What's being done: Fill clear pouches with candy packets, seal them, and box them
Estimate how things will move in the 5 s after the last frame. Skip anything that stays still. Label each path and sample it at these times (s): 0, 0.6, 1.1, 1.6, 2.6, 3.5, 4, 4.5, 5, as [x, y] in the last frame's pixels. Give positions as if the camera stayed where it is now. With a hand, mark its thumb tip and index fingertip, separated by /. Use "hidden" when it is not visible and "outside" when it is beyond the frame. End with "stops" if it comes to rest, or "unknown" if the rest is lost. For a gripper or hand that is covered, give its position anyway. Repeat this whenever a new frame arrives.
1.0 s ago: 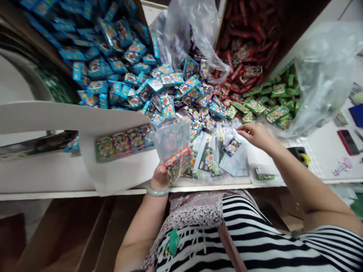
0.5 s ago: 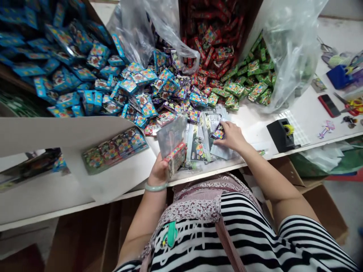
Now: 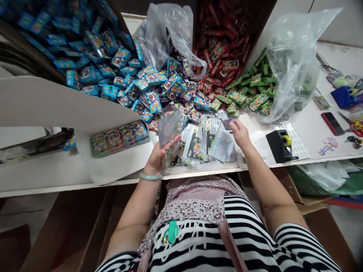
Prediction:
clear pouch with black and green printed card: [170, 139] [184, 150] [199, 161] [205, 168] [200, 167] [175, 169] [182, 168] [180, 162] [181, 160]
purple candy packet: [229, 123] [234, 135] [238, 148] [227, 165] hidden hidden hidden hidden hidden
blue candy packet: hidden hidden hidden hidden hidden hidden [200, 103] [212, 114] [211, 139]
left hand: [165, 150]/[175, 136] [187, 170]/[184, 147] [198, 179]/[186, 154] [196, 182]/[188, 158] [194, 183]/[184, 160] [181, 186]/[163, 162] [186, 184]/[171, 161] [185, 178]/[171, 154] [187, 177]/[173, 153]
right hand: [227, 122]/[225, 123] [229, 140]/[230, 124] [231, 152]/[236, 133] [225, 161]/[221, 147] [215, 160]/[212, 147] [194, 117]/[197, 113] [202, 107]/[203, 100] [218, 112]/[218, 119] [215, 147]/[210, 131]

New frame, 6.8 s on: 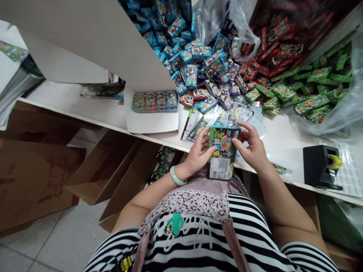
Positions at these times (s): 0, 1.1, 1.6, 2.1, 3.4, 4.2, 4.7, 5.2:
clear pouch with black and green printed card: [223, 152] [219, 157] [220, 159] [220, 161] [218, 155] [228, 157] [224, 156] [222, 157]
left hand: [215, 147]/[209, 127] [212, 135]/[212, 132] [220, 136]/[216, 137] [220, 146]/[219, 143] [215, 136]/[214, 131] [227, 138]/[227, 135] [228, 136]/[226, 135] [228, 140]/[222, 131]
right hand: [232, 140]/[236, 124] [234, 138]/[236, 130] [225, 137]/[230, 138] [231, 147]/[230, 148] [279, 141]/[277, 138] [278, 128]/[277, 132] [226, 132]/[234, 136] [222, 134]/[230, 134]

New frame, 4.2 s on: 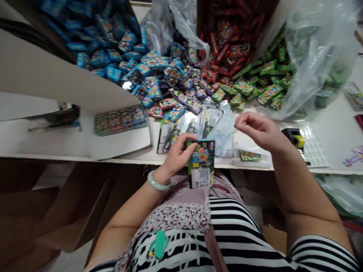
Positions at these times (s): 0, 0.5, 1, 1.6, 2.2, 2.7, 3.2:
clear pouch with black and green printed card: [202, 162] [198, 162] [197, 164] [108, 115] [114, 116] stops
clear pouch with black and green printed card: [225, 133] [225, 133] [225, 133] [225, 133] [218, 136] [219, 133] [207, 158]
left hand: [195, 144]/[195, 141] [194, 142]/[193, 142] [196, 146]/[189, 139] [88, 127]/[80, 117] [188, 138]/[186, 125] [209, 148]/[211, 135] [209, 134]/[216, 137]
right hand: [235, 126]/[238, 129] [192, 139]/[201, 141] [188, 142]/[198, 140] [210, 123]/[213, 121] [220, 133]/[225, 118] [225, 127]/[231, 114] [232, 117]/[233, 116]

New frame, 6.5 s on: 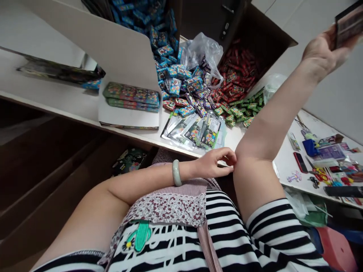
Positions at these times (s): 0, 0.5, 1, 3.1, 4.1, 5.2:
clear pouch with black and green printed card: [349, 24] hidden hidden [192, 137] [200, 141] [199, 144]
left hand: [234, 169]/[236, 158] [234, 170]/[232, 161] [219, 151]/[221, 146] [187, 124]/[184, 119] [201, 125]/[198, 125] [194, 129]/[194, 128]

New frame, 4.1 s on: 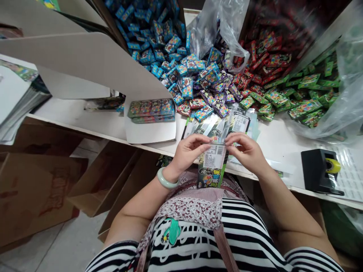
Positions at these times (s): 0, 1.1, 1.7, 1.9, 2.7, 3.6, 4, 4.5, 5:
clear pouch with black and green printed card: [212, 165] [213, 165] [214, 163] [213, 163] [213, 163] [207, 163] [210, 161] [205, 155] [202, 139]
small white sticker sheet: [272, 163] [272, 163] [276, 155] [278, 143] [288, 152] stops
left hand: [211, 145]/[209, 143] [207, 145]/[207, 143] [208, 142]/[206, 139] [206, 142]/[204, 140] [208, 142]/[207, 141] [210, 144]/[206, 142] [210, 144]/[211, 139] [201, 138]/[199, 133] [194, 136]/[183, 127]
right hand: [225, 148]/[227, 148] [221, 147]/[216, 146] [279, 156]/[276, 150] [279, 146]/[275, 143] [281, 134]/[285, 139] [205, 138]/[214, 140] [230, 124]/[227, 123] [280, 102]/[283, 101] [275, 103]/[276, 101]

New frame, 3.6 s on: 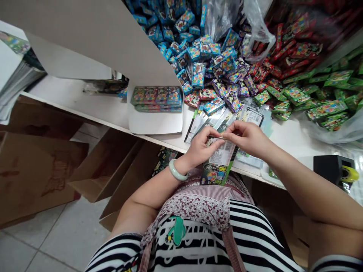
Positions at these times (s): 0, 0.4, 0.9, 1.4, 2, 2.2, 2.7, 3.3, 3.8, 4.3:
clear pouch with black and green printed card: [219, 161] [222, 159] [216, 152] [212, 134] [216, 137] [220, 133] [225, 138] [225, 143] [224, 140] [226, 139]
green candy packet: hidden hidden [295, 95] [291, 95] [255, 128] [255, 127] [253, 139] [252, 145] [249, 142] [242, 142]
left hand: [224, 141]/[220, 138] [224, 140]/[225, 135] [214, 133]/[210, 127] [204, 130]/[192, 119] [211, 146]/[220, 127] [216, 148]/[221, 119] [221, 153]/[226, 121] [220, 160]/[227, 129] [219, 158]/[224, 125] [219, 152]/[222, 123]
right hand: [221, 134]/[229, 137] [245, 120]/[242, 119] [301, 100]/[303, 100] [296, 101]/[296, 98] [265, 129]/[264, 117] [259, 138]/[253, 120] [254, 150]/[248, 133] [254, 155]/[245, 138] [249, 154]/[244, 135] [243, 140]/[238, 128]

